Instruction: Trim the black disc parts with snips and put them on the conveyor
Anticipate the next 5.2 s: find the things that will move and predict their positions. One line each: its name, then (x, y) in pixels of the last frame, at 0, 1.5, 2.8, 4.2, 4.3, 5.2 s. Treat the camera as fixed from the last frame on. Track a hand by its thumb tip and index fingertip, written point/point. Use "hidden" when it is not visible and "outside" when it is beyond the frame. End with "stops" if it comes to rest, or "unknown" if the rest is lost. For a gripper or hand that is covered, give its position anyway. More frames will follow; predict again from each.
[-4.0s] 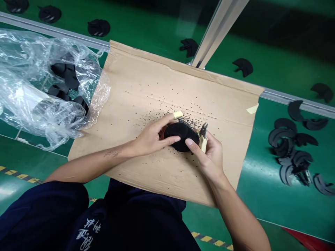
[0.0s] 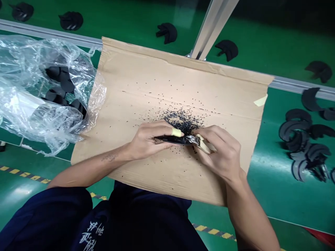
yellow-handled snips: (199, 142) (202, 139) (197, 143) (206, 135) (207, 135) (209, 151)
black round disc part: (172, 139) (174, 135) (180, 145) (121, 24) (122, 21) (95, 17)
black crescent part with stem: (167, 32) (167, 32) (167, 32) (167, 32) (167, 32) (186, 138)
left hand: (179, 144)/(184, 135) (177, 138)/(178, 130) (177, 142)/(184, 137) (121, 21)/(121, 13) (136, 20)/(131, 11) (94, 82)/(92, 89)
right hand: (194, 139)/(191, 134) (191, 137)/(190, 131) (196, 134)/(192, 130) (213, 129)/(206, 122) (215, 129)/(206, 123) (198, 144)/(194, 145)

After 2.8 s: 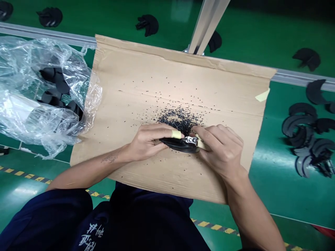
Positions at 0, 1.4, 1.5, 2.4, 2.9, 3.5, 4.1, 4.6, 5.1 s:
yellow-handled snips: (196, 142) (205, 133) (206, 133) (208, 150) (221, 144) (227, 146) (222, 138) (216, 140) (215, 140)
black round disc part: (178, 144) (114, 17) (116, 14) (78, 11) stops
black round disc part: hidden hidden hidden hidden (57, 62) (184, 137) (187, 133) (183, 134) (181, 137)
black crescent part with stem: (148, 25) (148, 25) (148, 25) (185, 123) (188, 122) (185, 128) (190, 130) (190, 130) (189, 133)
left hand: (176, 142)/(182, 136) (114, 16)/(114, 8) (130, 15)/(125, 6) (88, 81)/(87, 89) (68, 74)/(67, 78) (173, 130)/(196, 137) (169, 130)/(200, 127) (181, 134)/(186, 123) (181, 136)/(175, 138)
right hand: (195, 132)/(191, 128) (213, 127)/(205, 120) (214, 127)/(205, 120) (197, 142)/(193, 144) (199, 135)/(201, 134) (209, 142)/(207, 142) (199, 136)/(197, 127) (192, 138)/(192, 130) (190, 140)/(194, 131)

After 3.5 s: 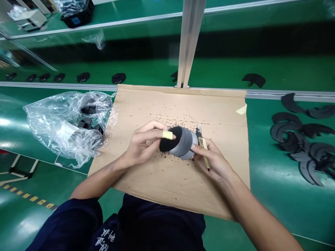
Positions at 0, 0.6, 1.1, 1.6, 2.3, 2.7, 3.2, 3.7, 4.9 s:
yellow-handled snips: (202, 144) (201, 141) (196, 143) (196, 143) (189, 153) (187, 153) (188, 151) (187, 147) (187, 146)
black round disc part: (171, 139) (176, 138) (172, 138) (171, 142) (165, 147) (164, 148) (166, 146) (162, 143) (165, 143)
black crescent part with stem: (186, 144) (191, 145) (190, 146) (190, 149) (193, 159) (193, 160) (191, 158) hidden hidden
left hand: (164, 136)/(177, 138) (164, 139)/(181, 132) (173, 141)/(174, 132) (173, 143)/(170, 145) (173, 150)/(174, 141) (171, 150)/(172, 143) (173, 152)/(174, 141) (171, 148)/(171, 140) (172, 148)/(172, 141)
right hand: (187, 141)/(191, 145) (183, 140)/(185, 136) (178, 142)/(181, 138) (178, 144)/(183, 139) (178, 150)/(176, 147) (176, 151)/(174, 149) (175, 149)/(175, 149) (182, 144)/(178, 140) (186, 144)/(181, 140)

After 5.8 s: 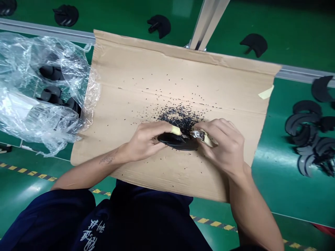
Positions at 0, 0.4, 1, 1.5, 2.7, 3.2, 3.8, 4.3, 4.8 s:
yellow-handled snips: (202, 136) (196, 142) (195, 144) (202, 130) (206, 149) (209, 146) (224, 140) (214, 135) (218, 136)
black round disc part: (176, 141) (178, 144) (178, 144) (141, 60) (78, 10) stops
black round disc part: hidden hidden hidden hidden hidden hidden (163, 125) (181, 128) (183, 128)
black crescent part with stem: (160, 26) (160, 26) (160, 26) (160, 26) (182, 132) (187, 127) (200, 131) (200, 130) (202, 128)
left hand: (174, 137)/(181, 133) (178, 142)/(183, 137) (177, 145)/(182, 137) (132, 48)/(141, 61) (140, 106)/(140, 109) (71, 66)/(66, 61) (145, 117)/(159, 118) (183, 125)/(184, 112) (184, 132)/(181, 115)
right hand: (197, 132)/(194, 127) (190, 136)/(188, 129) (197, 135)/(186, 133) (204, 126)/(201, 123) (200, 141)/(191, 142) (198, 137)/(194, 138) (202, 132)/(204, 130) (191, 131)/(196, 126) (192, 129)/(198, 128)

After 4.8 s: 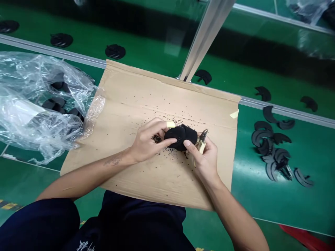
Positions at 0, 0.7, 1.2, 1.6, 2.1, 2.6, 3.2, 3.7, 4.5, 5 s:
yellow-handled snips: (201, 143) (198, 143) (198, 144) (199, 147) (193, 154) (192, 153) (192, 152) (185, 143) (185, 142) (188, 145)
black round disc part: (175, 137) (171, 135) (173, 137) (173, 142) (168, 145) (170, 147) (169, 145) (166, 140) (169, 141) (165, 138)
black crescent part with stem: (189, 137) (187, 139) (186, 140) (184, 144) (183, 150) (184, 152) (183, 150) hidden hidden hidden
left hand: (176, 140)/(174, 127) (173, 134)/(173, 123) (175, 137)/(175, 133) (176, 143)/(175, 139) (177, 152)/(181, 141) (174, 150)/(180, 141) (176, 150)/(177, 143) (174, 143)/(178, 137) (178, 145)/(181, 138) (175, 144)/(176, 134)
right hand: (183, 138)/(187, 138) (179, 139)/(185, 141) (179, 139)/(186, 142) (180, 143)/(185, 137) (179, 147)/(180, 145) (177, 146)/(179, 144) (175, 147)/(178, 146) (183, 140)/(182, 134) (182, 141)/(184, 127) (181, 146)/(181, 134)

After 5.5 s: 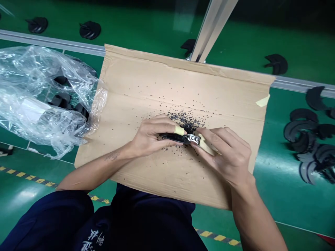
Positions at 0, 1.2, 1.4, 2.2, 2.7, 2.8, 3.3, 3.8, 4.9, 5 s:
yellow-handled snips: (200, 142) (203, 141) (204, 145) (205, 144) (203, 146) (203, 145) (202, 146) (201, 136) (215, 139) (220, 139)
black round disc part: (174, 137) (177, 133) (178, 133) (182, 142) (183, 146) (183, 145) (183, 147) (184, 140) (136, 24) (136, 24)
black crescent part with stem: (188, 47) (188, 47) (188, 47) (188, 47) (188, 47) (188, 47) (188, 47) (188, 47) (182, 30) (187, 23)
left hand: (185, 145)/(186, 134) (184, 134)/(182, 125) (183, 136)/(185, 126) (176, 136)/(185, 134) (181, 142)/(187, 138) (182, 142)/(187, 137) (184, 146)/(187, 140) (188, 147)/(192, 136) (180, 24)/(183, 18) (177, 29)/(184, 25)
right hand: (193, 141)/(193, 128) (186, 140)/(192, 130) (194, 139)/(195, 136) (201, 137)/(197, 132) (200, 137)/(198, 131) (202, 137)/(197, 132) (204, 136)/(199, 133) (205, 133)/(200, 128) (217, 134)/(212, 125) (220, 135)/(220, 121)

